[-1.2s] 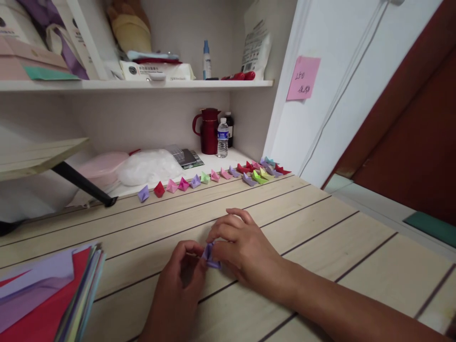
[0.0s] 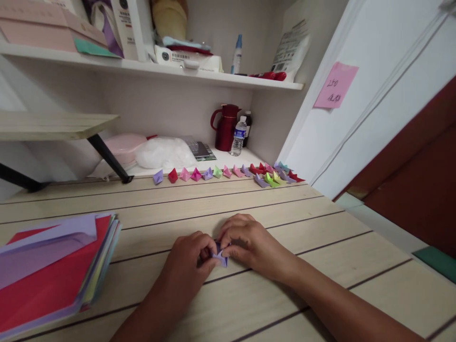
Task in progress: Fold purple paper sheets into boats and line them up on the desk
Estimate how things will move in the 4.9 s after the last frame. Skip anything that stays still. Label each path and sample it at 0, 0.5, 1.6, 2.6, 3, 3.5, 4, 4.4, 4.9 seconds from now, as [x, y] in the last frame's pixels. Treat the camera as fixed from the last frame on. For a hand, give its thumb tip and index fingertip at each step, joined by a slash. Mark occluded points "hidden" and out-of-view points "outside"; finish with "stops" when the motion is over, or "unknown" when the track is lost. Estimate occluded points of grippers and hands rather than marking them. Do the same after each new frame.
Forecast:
purple folded paper boat: [221, 256] [222, 254] [224, 257] [227, 258] [228, 261] [228, 258] [228, 259] [228, 261] [228, 265]
left hand: [215, 262]/[217, 260] [218, 261]/[217, 260] [219, 258]/[216, 266] [217, 261]/[219, 264] [218, 263]/[223, 265] [215, 263]/[219, 267] [217, 262]/[220, 268] [220, 268]/[219, 268] [218, 278]/[223, 264]
right hand: [219, 254]/[222, 252] [222, 251]/[221, 252] [222, 265]/[219, 252] [232, 251]/[221, 254] [232, 255]/[225, 257] [236, 253]/[227, 252] [229, 255]/[224, 256] [230, 257]/[226, 257] [230, 266]/[228, 266]

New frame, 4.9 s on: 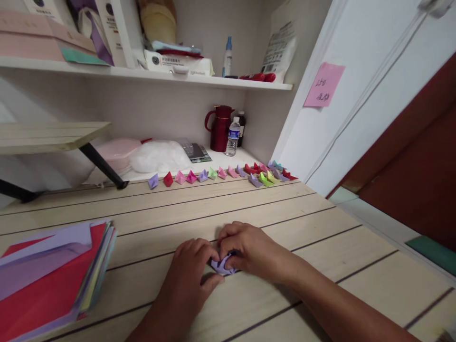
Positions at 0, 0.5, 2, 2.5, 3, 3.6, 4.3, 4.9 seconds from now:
purple folded paper boat: [223, 266] [226, 265] [223, 267] [224, 271] [226, 270] [223, 274] [226, 267] outside
left hand: [214, 278]/[218, 265] [219, 277]/[221, 274] [214, 273]/[217, 272] [217, 278]/[217, 274] [217, 279]/[218, 275] [222, 286]/[218, 278] [217, 270]/[218, 274] outside
right hand: [224, 267]/[223, 267] [230, 270]/[222, 258] [227, 263]/[222, 264] [226, 270]/[224, 271] [237, 268]/[224, 274] [231, 269]/[224, 270] [231, 266]/[225, 268] outside

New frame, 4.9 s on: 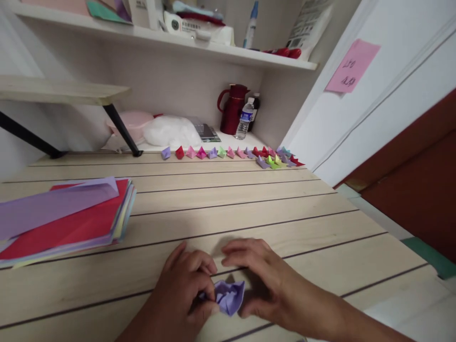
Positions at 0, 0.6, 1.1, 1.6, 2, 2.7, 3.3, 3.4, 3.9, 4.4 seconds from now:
purple folded paper boat: [229, 296] [231, 292] [234, 293] [236, 291] [237, 292] [238, 286] [240, 287] [241, 287] [245, 291] [243, 293]
left hand: [208, 305]/[211, 305] [211, 296]/[221, 301] [221, 298]/[230, 291] [222, 297]/[231, 294] [225, 304]/[233, 292] [215, 284]/[229, 289] [221, 291]/[229, 297] [222, 291]/[230, 297] [228, 300]/[230, 302] [226, 298]/[228, 297]
right hand: [238, 320]/[223, 267] [247, 295]/[229, 293] [243, 291]/[234, 291] [245, 284]/[241, 284] [248, 289]/[241, 285] [242, 291]/[240, 288] [241, 293]/[247, 289] [244, 291]/[247, 287] [260, 301]/[258, 290] [261, 303]/[257, 305]

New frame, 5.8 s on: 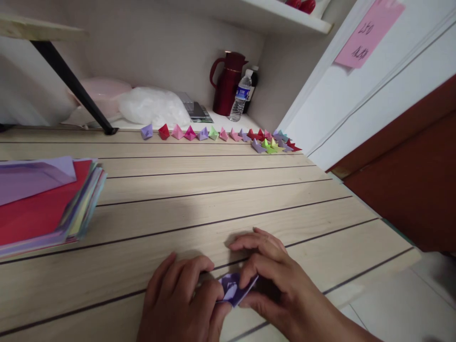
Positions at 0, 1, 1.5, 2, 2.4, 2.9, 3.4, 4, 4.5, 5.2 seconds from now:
purple folded paper boat: [234, 289] [230, 286] [230, 284] [225, 286] [228, 297] [233, 305] [235, 298] [236, 308] [240, 299] [235, 296]
right hand: [238, 296]/[241, 285] [234, 273]/[237, 280] [231, 273]/[224, 256] [233, 273]/[227, 269] [231, 291]/[232, 283] [240, 286]/[243, 290] [242, 284]/[241, 286] outside outside/[231, 319] outside/[227, 316]

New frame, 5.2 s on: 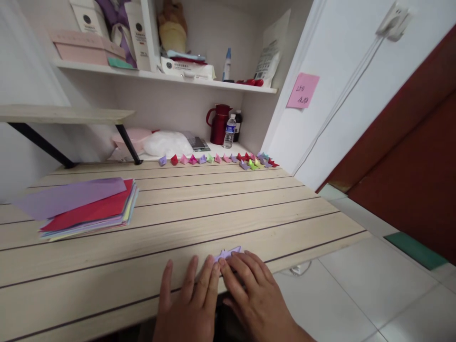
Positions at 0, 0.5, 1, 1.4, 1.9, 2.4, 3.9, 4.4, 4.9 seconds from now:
purple folded paper boat: [224, 256] [230, 289] [231, 251] [221, 259] [221, 254] [225, 273] [225, 265] [228, 265] [232, 266]
right hand: [224, 291]/[218, 265] [242, 291]/[237, 296] [238, 247]/[232, 248] [241, 265]/[233, 240] [233, 256]/[224, 242] [231, 238]/[223, 227] [233, 270]/[233, 265] [243, 267]/[239, 273] [244, 267]/[245, 268]

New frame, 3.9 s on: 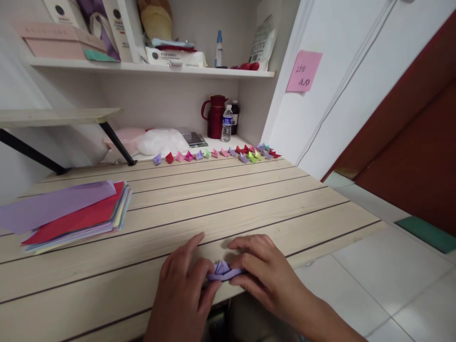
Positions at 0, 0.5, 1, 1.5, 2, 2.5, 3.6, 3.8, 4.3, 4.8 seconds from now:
purple folded paper boat: [224, 272] [227, 271] [232, 272] [231, 275] [231, 272] [227, 276] [235, 269] [229, 275] [232, 271] [228, 268]
left hand: [207, 277]/[211, 278] [210, 280]/[212, 271] [212, 281]/[219, 277] [216, 285]/[224, 281] [215, 277]/[217, 278] [214, 281]/[215, 283] [221, 269]/[219, 272] [206, 264]/[200, 264] [207, 309]/[236, 282] [208, 324]/[230, 283]
right hand: [233, 277]/[232, 271] [244, 274]/[239, 280] [244, 273]/[246, 274] [249, 271]/[242, 275] [241, 274]/[238, 274] [239, 268]/[240, 274] [233, 264]/[237, 258] [233, 264]/[228, 245] [247, 259]/[230, 247] [251, 302]/[232, 276]

